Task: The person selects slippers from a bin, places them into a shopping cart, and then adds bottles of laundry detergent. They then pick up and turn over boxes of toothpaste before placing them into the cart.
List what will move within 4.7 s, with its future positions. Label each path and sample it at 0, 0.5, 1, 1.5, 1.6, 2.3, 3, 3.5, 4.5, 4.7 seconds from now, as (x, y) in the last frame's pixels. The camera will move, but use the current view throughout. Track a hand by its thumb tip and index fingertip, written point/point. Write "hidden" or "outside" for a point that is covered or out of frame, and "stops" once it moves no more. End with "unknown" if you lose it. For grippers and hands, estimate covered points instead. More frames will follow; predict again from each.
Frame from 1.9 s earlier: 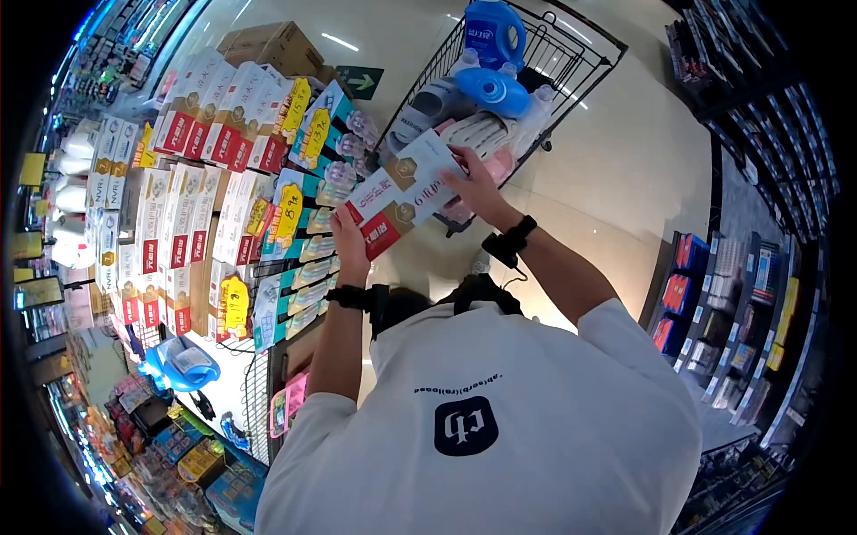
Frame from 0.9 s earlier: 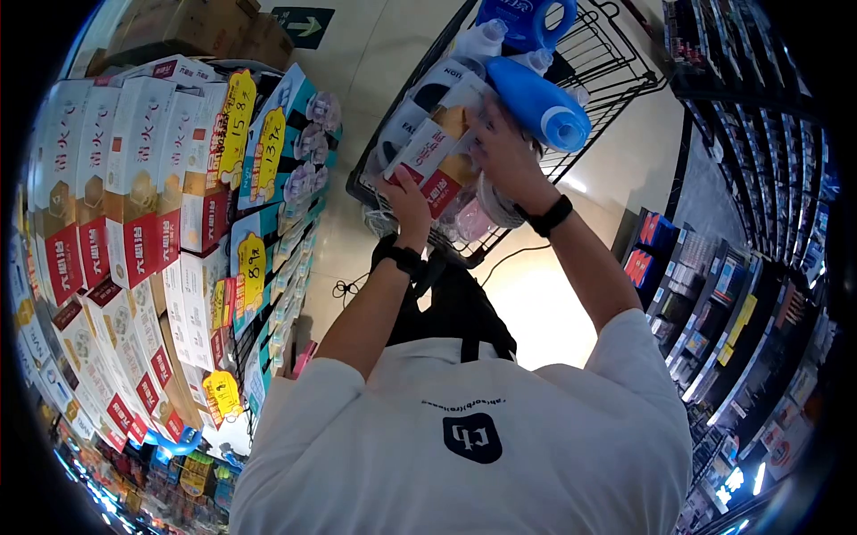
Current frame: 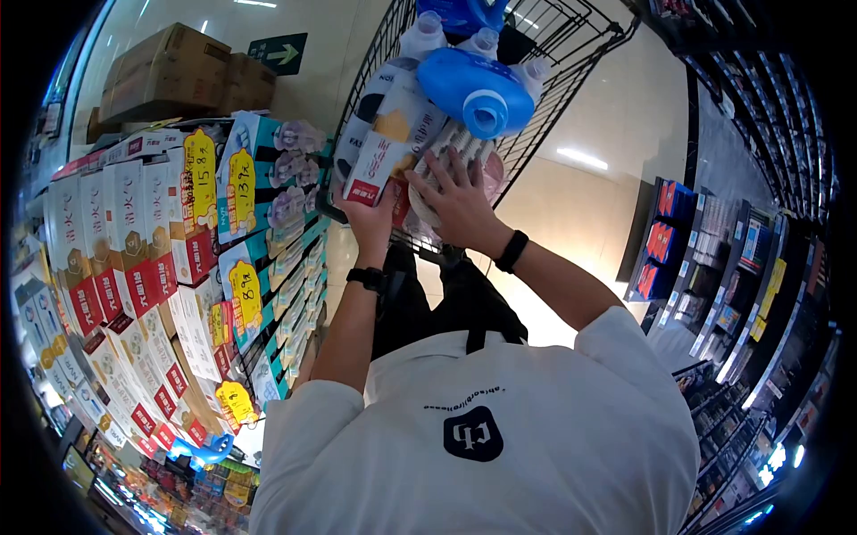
red and white toothpaste box with green print: (154, 348) (154, 348) (154, 348) (154, 348) (154, 348) (154, 348) (154, 348) (142, 353) (251, 370) (330, 328)
pair of off-white slippers: (449, 167) (456, 165) (459, 165) (461, 176) (460, 177) (463, 185) stops
left hand: (392, 182)/(347, 177) (394, 174)/(354, 168) (386, 169)/(338, 164) (379, 196)/(327, 188) (366, 214)/(319, 205) (379, 373)/(386, 382) (295, 413)/(302, 408) (193, 442)/(187, 435) (245, 415)/(232, 401) (299, 374)/(289, 354)
right hand: (436, 212)/(414, 171) (435, 230)/(417, 185) (426, 227)/(427, 180) (470, 220)/(475, 184) (476, 219)/(479, 187) (447, 221)/(432, 209) (233, 355)/(204, 343) (130, 354)/(106, 345) (226, 378)/(217, 343) (347, 322)/(345, 284)

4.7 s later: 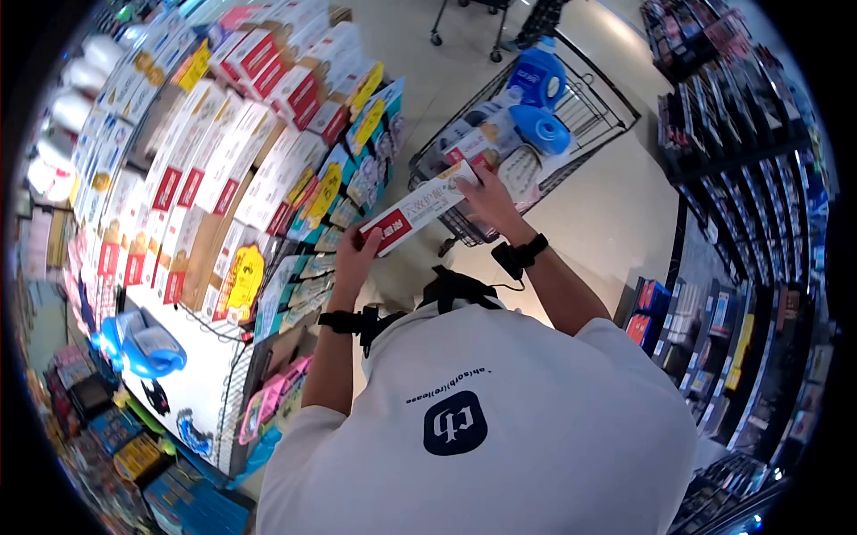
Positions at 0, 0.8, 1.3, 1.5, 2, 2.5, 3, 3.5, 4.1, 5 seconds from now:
black wire shopping cart: (525, 140) (525, 140) (525, 140) (525, 140) (525, 140) (525, 140) (519, 139) (520, 131) (514, 99) (514, 99)
red and white toothpaste box with green print: (419, 209) (496, 154) stops
left hand: (377, 227)/(370, 218) (481, 158)/(458, 150) (452, 177)/(435, 176) (395, 245)/(384, 249) (399, 350)/(405, 356) (440, 359)/(441, 360) (451, 383)/(455, 385) (370, 391)/(372, 391) (341, 334)/(342, 335) (271, 226)/(253, 212)
right hand: (459, 180)/(463, 164) (513, 161)/(507, 142) (546, 175)/(540, 162) (555, 187)/(550, 179) (491, 221)/(487, 217) (467, 224)/(459, 220) (484, 244)/(482, 242) (489, 240)/(481, 234) (414, 182)/(412, 178) (315, 143)/(296, 142)

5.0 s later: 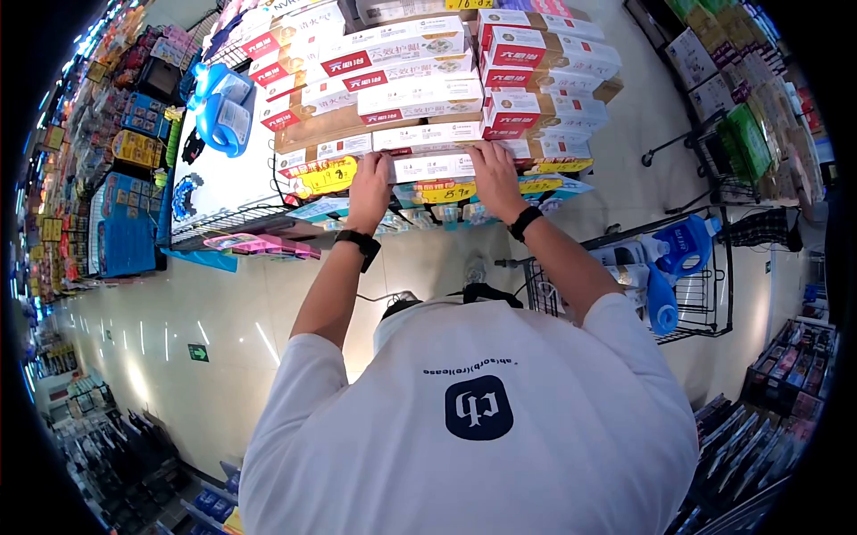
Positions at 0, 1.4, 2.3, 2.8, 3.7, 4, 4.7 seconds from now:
toothpaste box with yellow price tag: (435, 170) (551, 264) (448, 202) (584, 281) (616, 304) stops
left hand: (387, 176)/(387, 154) (521, 257)/(517, 252) (400, 198)/(401, 206) (569, 277)/(561, 276) (606, 322)/(605, 297) (566, 269)/(562, 249) (487, 142)/(474, 116)
right hand: (482, 165)/(471, 147) (607, 266)/(612, 256) (498, 185)/(504, 171) (631, 269)/(637, 262) (642, 307)/(650, 297) (632, 299)/(652, 290) (587, 131)/(605, 115)

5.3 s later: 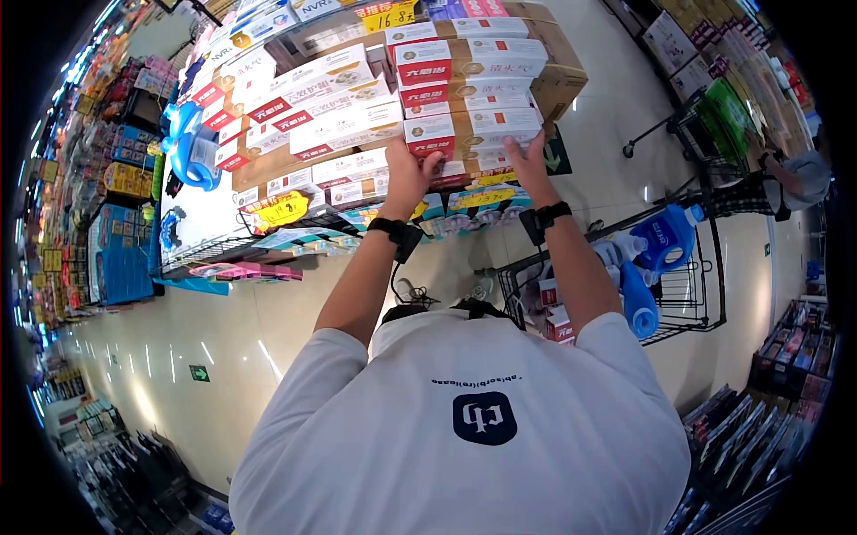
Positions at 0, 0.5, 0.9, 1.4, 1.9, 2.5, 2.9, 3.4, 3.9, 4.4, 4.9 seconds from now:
red, gold and white toothpaste box: (471, 128) (476, 157) (497, 230) (546, 306) (594, 346) (589, 332) (590, 326) stops
red, gold and white toothpaste box: (474, 148) (475, 189) (479, 261) (516, 324) (584, 371) (586, 358) (589, 351) (583, 347) (620, 346) (582, 367) (582, 323)
left hand: (438, 153)/(413, 131) (436, 177)/(416, 159) (444, 204)/(452, 205) (529, 286)/(523, 279) (591, 369)/(584, 363) (595, 359)/(588, 353) (598, 354)/(587, 349) (587, 351)/(571, 347) (572, 368)/(559, 367) (567, 393)/(558, 378) (588, 355)/(568, 350)
right hand: (508, 135)/(523, 115) (521, 160)/(537, 151) (533, 264)/(546, 256) (584, 352)/(581, 342) (635, 357)/(623, 356) (628, 331)/(624, 321) (629, 344)/(622, 334) (627, 348)/(621, 338) (653, 357)/(657, 345) (622, 368)/(627, 350) (622, 344)/(627, 329)

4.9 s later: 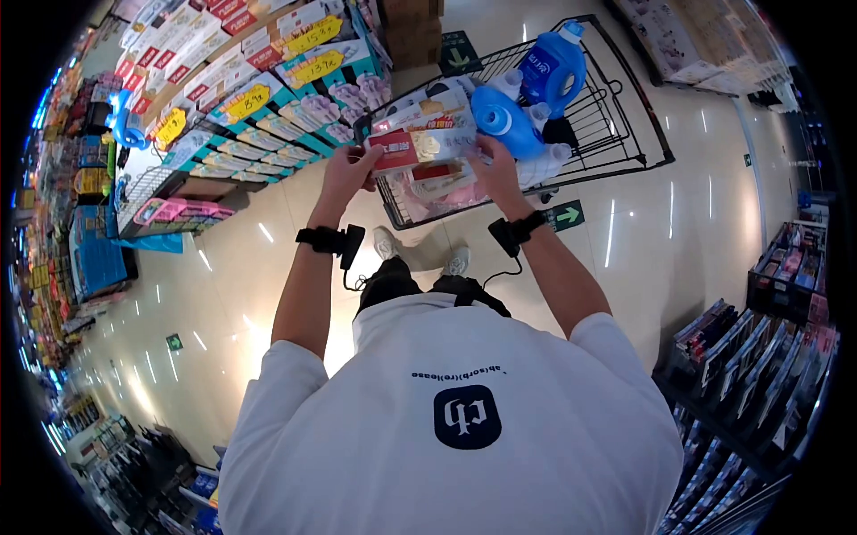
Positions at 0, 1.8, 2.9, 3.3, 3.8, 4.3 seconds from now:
black wire shopping cart: (520, 127) (520, 127) (528, 109) (529, 84) (535, 34) outside
red, gold and white toothpaste box: (423, 147) (473, 112) stops
left hand: (379, 143)/(368, 152) (301, 256)/(298, 259) (405, 217)/(396, 221) (437, 198)/(438, 215) (491, 162)/(489, 184) (552, 107)/(551, 124)
right hand: (469, 151)/(478, 137) (496, 233)/(514, 221) (591, 161)/(588, 159) (599, 129)/(594, 128) (601, 79)/(601, 76) (580, 48)/(582, 52)

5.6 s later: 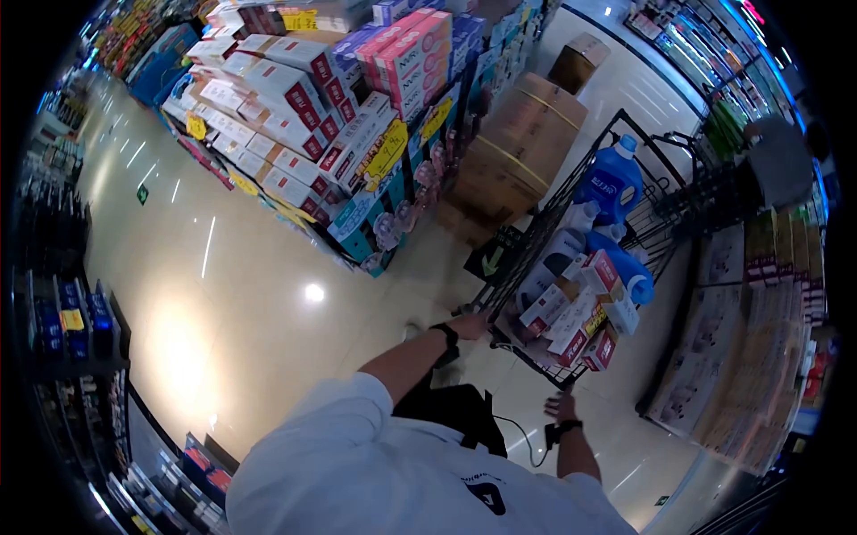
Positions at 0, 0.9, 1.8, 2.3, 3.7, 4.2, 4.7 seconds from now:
black wire shopping cart: (589, 261) (599, 238) stops
slim white whitening toothpaste box: (356, 134) (356, 134) (356, 134) (354, 126) (380, 169) (485, 223) (611, 300)
left hand: (483, 322)/(487, 312) (316, 304)/(317, 308) (380, 141)/(373, 142) (368, 148)/(358, 147) (332, 182)/(336, 174) (437, 199)/(441, 193) (596, 269)/(588, 267)
right hand: (568, 379)/(551, 388) (451, 229)/(448, 221) (445, 54)/(441, 39) (412, 93)/(398, 80) (424, 130)/(415, 136) (538, 227)/(541, 219) (638, 314)/(640, 310)

